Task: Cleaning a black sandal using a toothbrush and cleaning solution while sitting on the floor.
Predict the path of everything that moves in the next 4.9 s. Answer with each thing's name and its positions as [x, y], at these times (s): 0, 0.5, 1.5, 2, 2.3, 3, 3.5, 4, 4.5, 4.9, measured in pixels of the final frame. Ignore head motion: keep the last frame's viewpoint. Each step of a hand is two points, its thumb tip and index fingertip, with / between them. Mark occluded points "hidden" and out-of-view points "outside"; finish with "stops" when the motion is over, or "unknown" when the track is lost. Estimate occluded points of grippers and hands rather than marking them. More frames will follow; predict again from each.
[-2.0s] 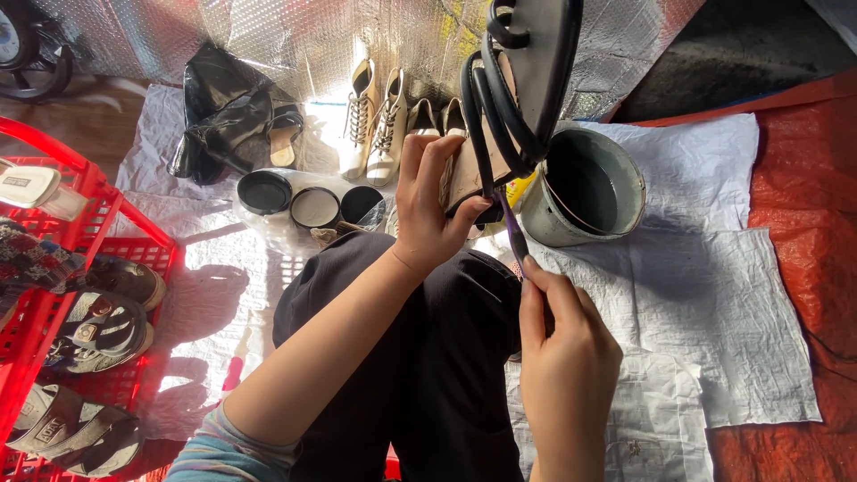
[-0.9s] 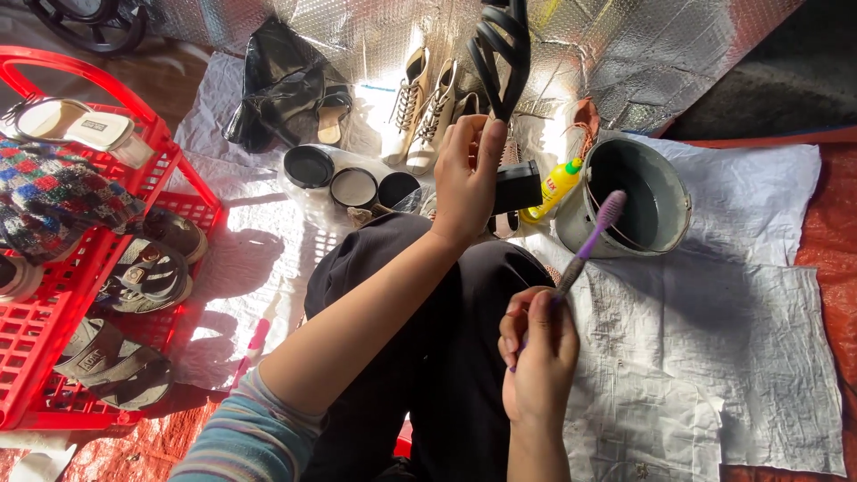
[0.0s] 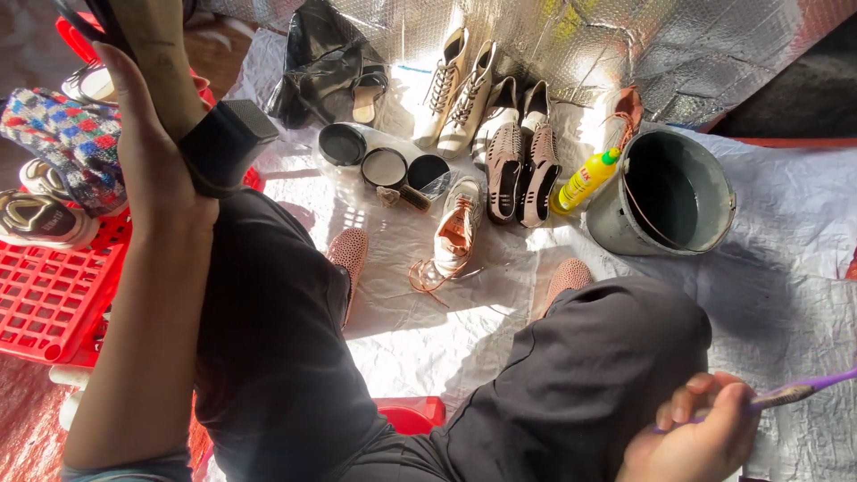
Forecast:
black heeled sandal: [171, 74] [86, 83] [144, 64] [149, 67] [142, 70] [178, 70] [380, 57] [415, 116] [460, 138] [469, 146]
purple toothbrush: [777, 396] [755, 252] [379, 181] [378, 186] [391, 183] [442, 127] [531, 104] [560, 123] [580, 151] [697, 216]
left hand: [103, 68]/[183, 60] [16, 112]/[117, 87] [135, 101]/[194, 111] [141, 100]/[191, 111] [133, 99]/[185, 108] [160, 106]/[226, 111] [362, 69]/[407, 81] [395, 120]/[436, 129] [418, 141]/[461, 154] [423, 146]/[468, 152]
right hand: [738, 391]/[726, 387] [734, 249]/[717, 245] [395, 191]/[386, 182] [398, 195]/[386, 188] [414, 194]/[400, 187] [458, 137]/[454, 132] [540, 134]/[534, 129] [568, 152]/[561, 146] [591, 172]/[585, 160] [693, 252]/[698, 223]

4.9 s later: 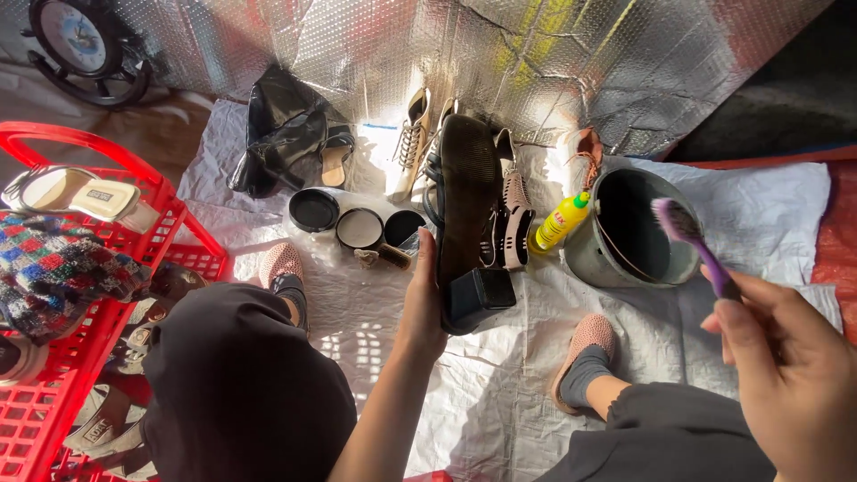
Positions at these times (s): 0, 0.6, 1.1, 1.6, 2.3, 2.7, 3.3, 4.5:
black heeled sandal: [466, 221] [447, 241] [457, 277] [462, 252] [496, 267] [535, 262] [590, 270] [476, 321]
purple toothbrush: [716, 273] [761, 429] [537, 342] [522, 292] [504, 418] [528, 397] [554, 396] [536, 327]
left hand: [421, 234]/[464, 222] [420, 260]/[464, 242] [430, 295]/[478, 278] [467, 305]/[486, 292] [497, 313]/[507, 300] [345, 269]/[320, 258] [244, 236]/[263, 251] [446, 340]/[500, 321]
right hand: [720, 313]/[718, 280] [707, 427]/[687, 380] [530, 368]/[503, 334] [543, 324]/[494, 328] [551, 340]/[504, 319] [583, 346]/[549, 286] [623, 351]/[612, 300] [539, 377]/[480, 369]

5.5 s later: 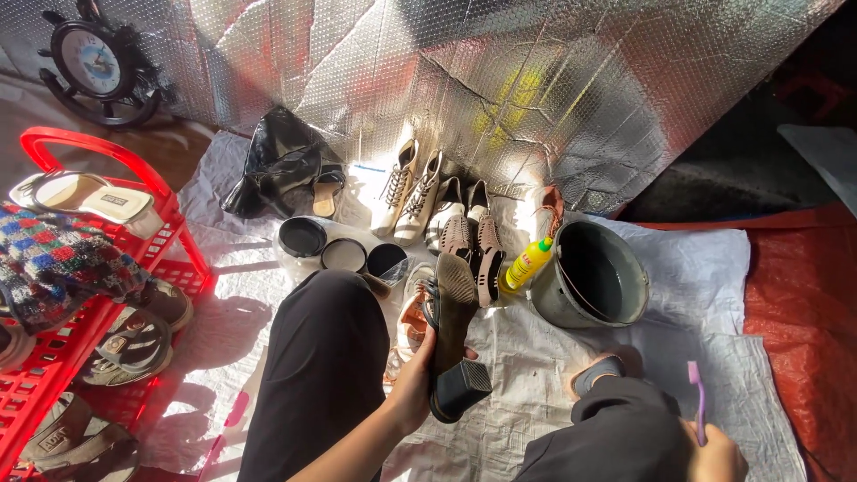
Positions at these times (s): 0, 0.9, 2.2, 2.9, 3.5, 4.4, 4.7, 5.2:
black heeled sandal: [453, 335] [432, 294] [420, 243] [402, 245] [426, 254] [437, 259] stops
purple toothbrush: [700, 415] outside [475, 284] [446, 288] [460, 281] [458, 289] stops
left hand: [428, 326]/[463, 329] [403, 299]/[451, 294] [385, 246]/[428, 251] [375, 247]/[415, 250] [399, 247]/[436, 255] [410, 249]/[444, 272] [411, 249]/[445, 266] [408, 249]/[441, 264]
right hand: [686, 418]/[695, 432] [792, 476]/[767, 433] [470, 298]/[478, 286] [452, 304]/[452, 298] [475, 304]/[467, 287] stops

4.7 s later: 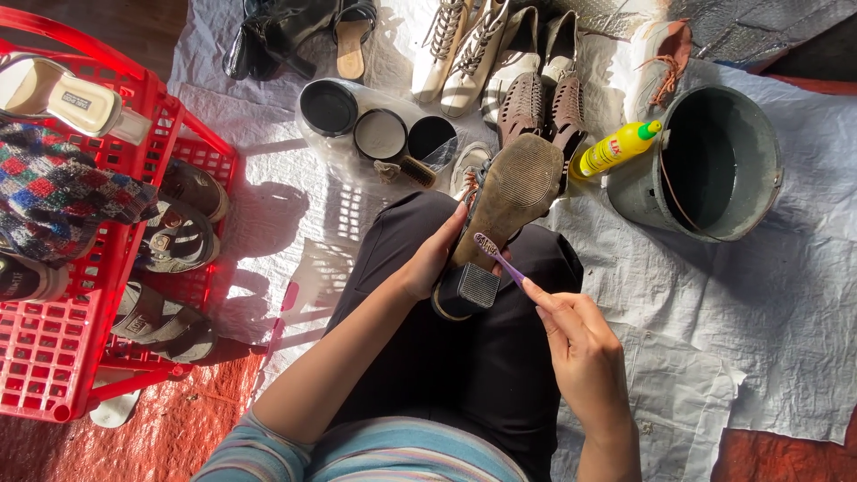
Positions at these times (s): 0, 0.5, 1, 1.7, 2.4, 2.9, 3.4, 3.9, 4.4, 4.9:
purple toothbrush: [516, 274] [520, 273] [527, 270] [513, 254] [543, 265] [545, 268] [546, 270] [525, 269] [516, 270] [523, 275]
left hand: [461, 205]/[507, 227] [457, 204]/[502, 226] [457, 203]/[503, 226] [455, 198]/[501, 216] [444, 194]/[489, 203] [443, 198]/[503, 215] [442, 200]/[500, 214] [441, 195]/[488, 204] [452, 195]/[497, 205] [442, 199]/[493, 207]
right hand: [540, 311]/[526, 284] [544, 306]/[530, 278] [549, 304]/[538, 278] [533, 276]/[514, 258] [568, 288]/[550, 269] [568, 297]/[557, 274] [566, 298]/[558, 275] [546, 294]/[529, 274] [536, 294]/[519, 278] [548, 299]/[530, 284]

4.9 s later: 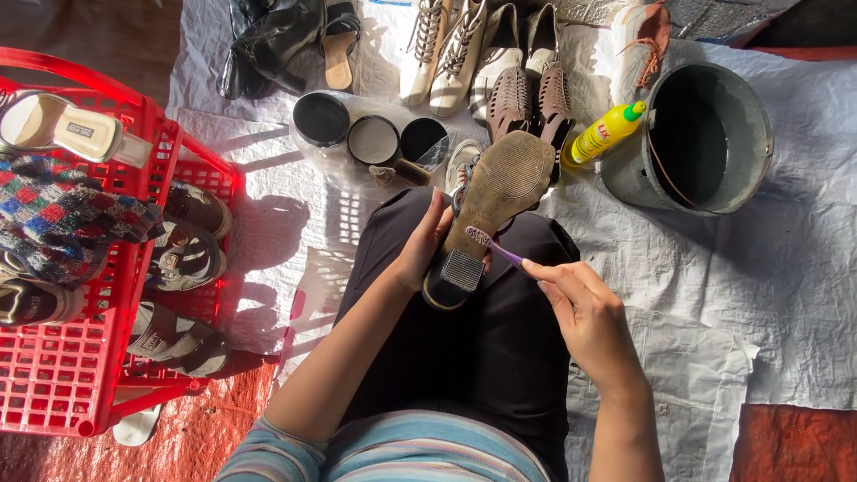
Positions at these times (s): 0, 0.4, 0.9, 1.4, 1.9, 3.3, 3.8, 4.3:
purple toothbrush: [514, 258] [516, 263] [517, 262] [518, 253] [522, 257] [531, 257] [521, 258] [511, 268]
left hand: [432, 194]/[483, 199] [434, 192]/[495, 209] [435, 191]/[496, 208] [436, 193]/[496, 211] [437, 194]/[496, 207] [432, 192]/[493, 212] stops
right hand: [540, 280]/[522, 267] [541, 291]/[527, 267] [546, 292]/[530, 268] [545, 284]/[534, 261] [551, 290]/[538, 265] [555, 288]/[546, 267] [544, 291]/[534, 268] [534, 298]/[521, 273]

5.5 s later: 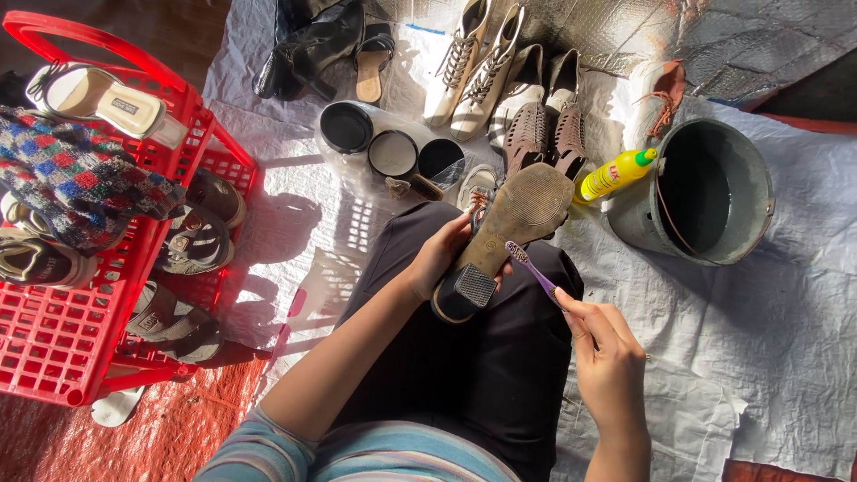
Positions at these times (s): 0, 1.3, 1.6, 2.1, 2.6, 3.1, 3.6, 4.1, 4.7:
purple toothbrush: [546, 284] [537, 271] [535, 274] [549, 286] [543, 278] [521, 256] [542, 280] [533, 267] [523, 255]
right hand: [565, 315]/[558, 293] [559, 304]/[550, 279] [555, 305]/[546, 280] [567, 315]/[560, 294] [563, 311]/[554, 288] [542, 280]/[527, 268] [558, 300]/[548, 289] [552, 289]/[536, 275] [542, 276]/[528, 262]

